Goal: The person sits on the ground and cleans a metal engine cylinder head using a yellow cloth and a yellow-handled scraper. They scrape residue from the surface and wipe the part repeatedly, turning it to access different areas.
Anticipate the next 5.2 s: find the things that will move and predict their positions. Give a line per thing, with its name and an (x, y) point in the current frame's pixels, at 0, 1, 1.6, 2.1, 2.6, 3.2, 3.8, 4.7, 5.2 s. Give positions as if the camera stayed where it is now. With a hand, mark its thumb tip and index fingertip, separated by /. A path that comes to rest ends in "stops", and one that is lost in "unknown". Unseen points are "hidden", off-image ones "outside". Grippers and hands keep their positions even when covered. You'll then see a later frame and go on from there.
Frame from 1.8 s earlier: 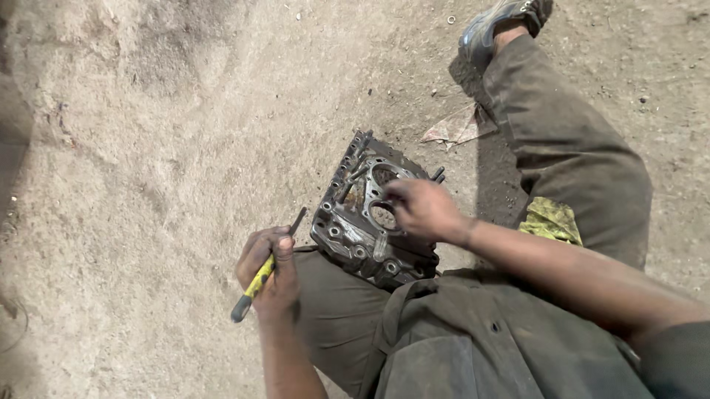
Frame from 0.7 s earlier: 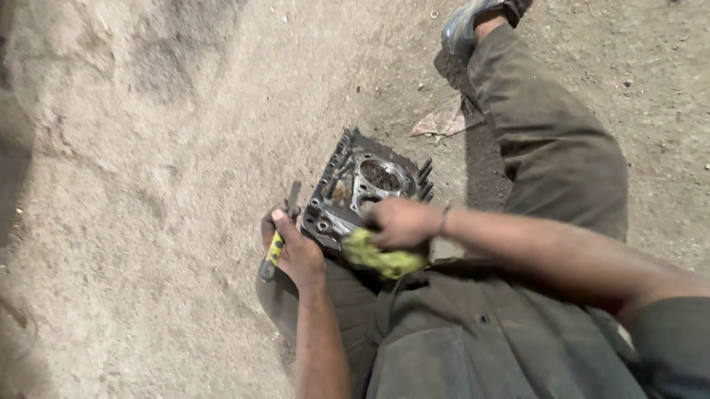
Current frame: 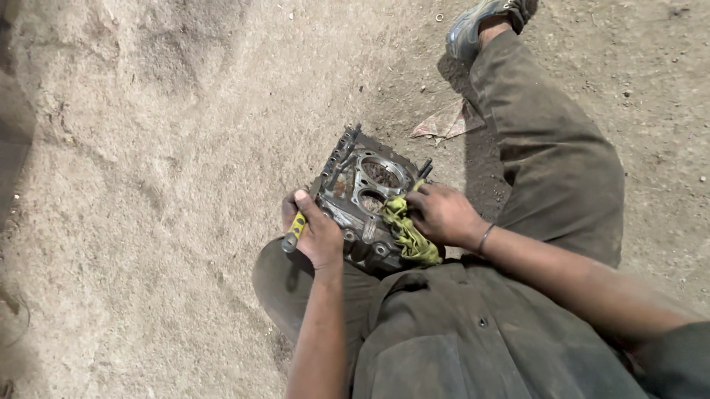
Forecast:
metal engine cylinder head: (368, 199) (360, 204) (365, 199) (381, 222) (377, 211) (378, 222) (377, 226) (372, 229) (362, 252)
yellow cloth: (408, 233) (394, 229) (372, 230) (440, 198) (386, 231) (432, 227) (542, 303) (510, 343) (510, 343)
yellow-handled scraper: (301, 218) (337, 194) (340, 193) (354, 192) (354, 190) (340, 200) (327, 206) (453, 112) (454, 159)
left hand: (299, 193)/(306, 194) (330, 173)/(349, 165) (335, 173)/(355, 164) (354, 169)/(372, 161) (350, 170)/(365, 159) (335, 185)/(350, 171) (316, 189)/(335, 179) (339, 209)/(338, 170) (334, 196)/(348, 160)
right hand: (413, 219)/(408, 200) (399, 197)/(408, 175) (402, 243)/(393, 235) (480, 166)/(483, 138) (414, 200)/(404, 174) (429, 168)/(430, 157) (550, 246)/(558, 232) (414, 148)/(404, 146) (399, 189)/(395, 182)

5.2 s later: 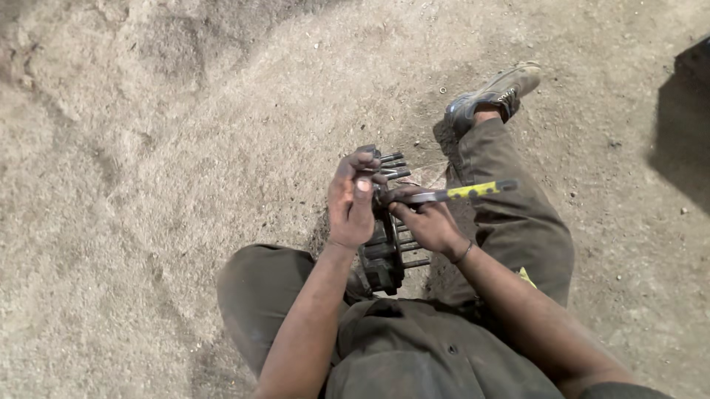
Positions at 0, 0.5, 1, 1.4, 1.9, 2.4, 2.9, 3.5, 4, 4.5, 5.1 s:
yellow-handled scraper: (447, 194) (456, 212) (447, 208) (448, 204) (440, 210) (432, 202) (438, 226) (464, 189) (429, 178) (426, 162) (438, 177)
left hand: (363, 177)/(374, 158) (366, 178)/(375, 154) (360, 175)/(369, 156) (351, 168)/(360, 148) (353, 171)/(361, 154) (358, 170)/(365, 155) (357, 171)/(366, 155) (356, 170)/(366, 157) (359, 174)/(367, 159) (361, 174)/(370, 157) (371, 175)/(377, 160)
right hand: (394, 206)/(391, 200) (395, 212)/(389, 206) (393, 211)/(386, 205) (391, 212)/(386, 205) (385, 224)/(385, 221) (389, 228)/(390, 229) (383, 224)/(388, 218) (411, 203)/(408, 198) (387, 193)/(385, 191) (388, 204)/(383, 204) (391, 197)/(388, 191)

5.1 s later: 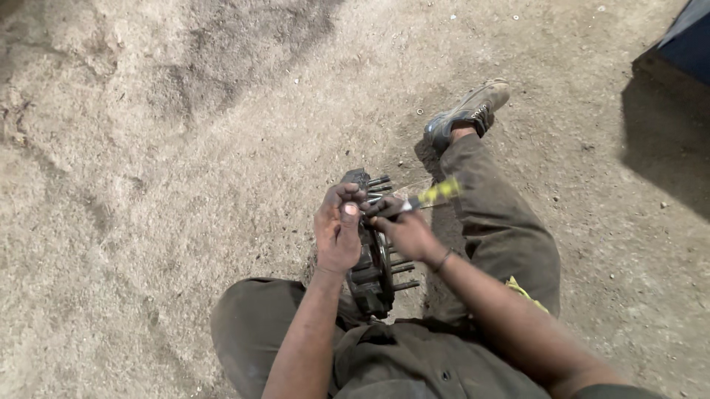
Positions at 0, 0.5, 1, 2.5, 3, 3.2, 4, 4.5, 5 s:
metal engine cylinder head: (371, 247) (369, 247) (367, 251) (370, 247) (366, 234) stops
yellow-handled scraper: (419, 199) (427, 202) (421, 201) (447, 205) outside outside (470, 236) (447, 233) (448, 230)
left hand: (351, 204)/(358, 189) (346, 206)/(353, 191) (345, 205)/(353, 191) (319, 207)/(332, 196) (299, 201)/(313, 188) (304, 205)/(317, 192) (304, 207)/(315, 195) (303, 204)/(313, 192) (309, 206)/(320, 195)
right hand: (377, 222)/(374, 217) (378, 216)/(377, 214) (375, 222)/(368, 214) (405, 225)/(400, 226) (561, 45)/(549, 39) (560, 36)/(560, 40) (425, 233)/(424, 229) (420, 241)/(421, 238) (422, 235)/(423, 238)

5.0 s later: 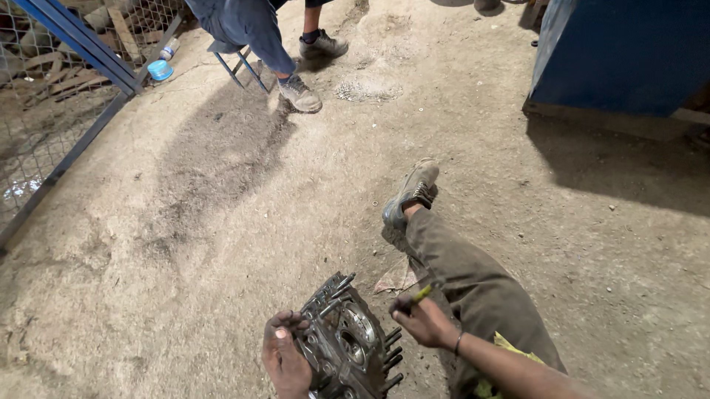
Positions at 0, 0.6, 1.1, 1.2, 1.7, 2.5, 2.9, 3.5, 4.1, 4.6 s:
metal engine cylinder head: (341, 339) (344, 336) (345, 344) (342, 352) (350, 349) (348, 349) (347, 352) (348, 345) stops
yellow cloth: (507, 357) (507, 357) (507, 357) (507, 357) (507, 357) (507, 357) (507, 357) (507, 357) (495, 367) (389, 372)
yellow-handled scraper: (416, 298) (428, 275) (428, 296) (425, 300) (397, 296) (382, 316) (376, 296) (392, 281) (408, 291) (423, 300)
left hand: (279, 330)/(290, 315) (277, 327)/(286, 312) (288, 326)/(271, 324) (292, 326)/(292, 321) (309, 319)/(312, 316) (305, 321)/(311, 317) (306, 321)/(312, 317) (305, 323)/(312, 317) (293, 313)/(293, 312) (331, 326)/(309, 305)
right hand: (395, 313)/(398, 315) (385, 285)/(383, 287) (391, 317)/(389, 314) (393, 321)/(391, 317) (361, 323)/(363, 317) (348, 331)/(347, 321) (348, 325)/(352, 322) (361, 320)/(359, 316) (505, 360)/(501, 348) (378, 308)/(375, 308)

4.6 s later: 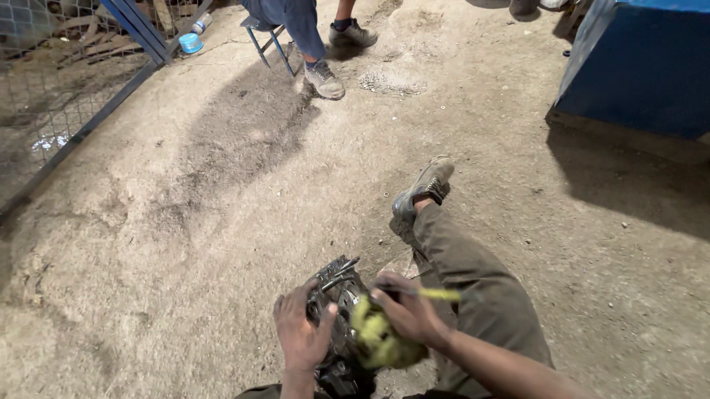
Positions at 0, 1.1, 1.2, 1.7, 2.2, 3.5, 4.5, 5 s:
metal engine cylinder head: (342, 324) (348, 303) (349, 300) (346, 301) (346, 301) (350, 320) stops
yellow cloth: (383, 336) (335, 319) (335, 320) (291, 318) (280, 317) (323, 320) stops
yellow-handled scraper: (422, 293) (372, 295) (373, 291) (398, 297) (405, 316) (400, 279) (405, 276) (406, 281)
left hand: (331, 304)/(312, 283) (317, 307)/(317, 293) (314, 303)/(315, 292) (270, 301)/(280, 295) (267, 315)/(271, 306) (342, 320)/(317, 304) (343, 313)/(317, 296) (343, 312)/(326, 296)
right hand: (378, 294)/(374, 294) (333, 311)/(329, 305) (335, 312)/(331, 305) (358, 311)/(359, 310) (366, 323)/(367, 316) (362, 305)/(361, 302) (369, 304)/(370, 299) (371, 311)/(373, 308)

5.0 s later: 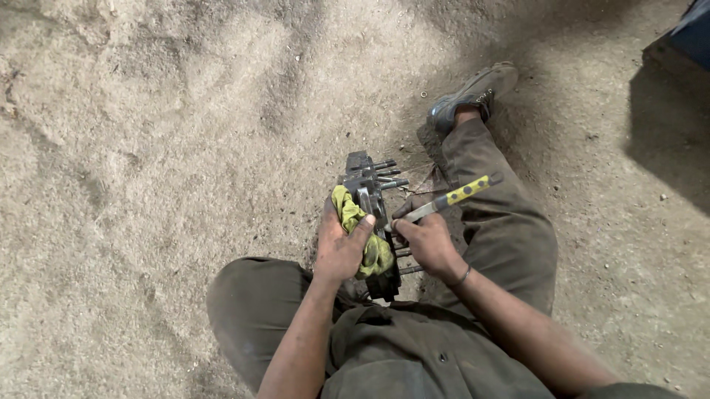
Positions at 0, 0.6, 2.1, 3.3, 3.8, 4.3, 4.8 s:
yellow-handled scraper: (445, 201) (444, 201) (444, 195) (438, 185) (442, 202) (437, 227) (431, 244)
left hand: (370, 217)/(352, 193) (371, 216)/(353, 190) (370, 218)/(350, 191) (373, 218)/(356, 194) (360, 215)/(347, 193) stops
right hand: (395, 220)/(398, 217) (395, 219)/(392, 219) (395, 216)/(394, 218) (393, 215)/(392, 216) (390, 224)/(389, 224) (390, 234)/(385, 228) (392, 236)/(382, 230)

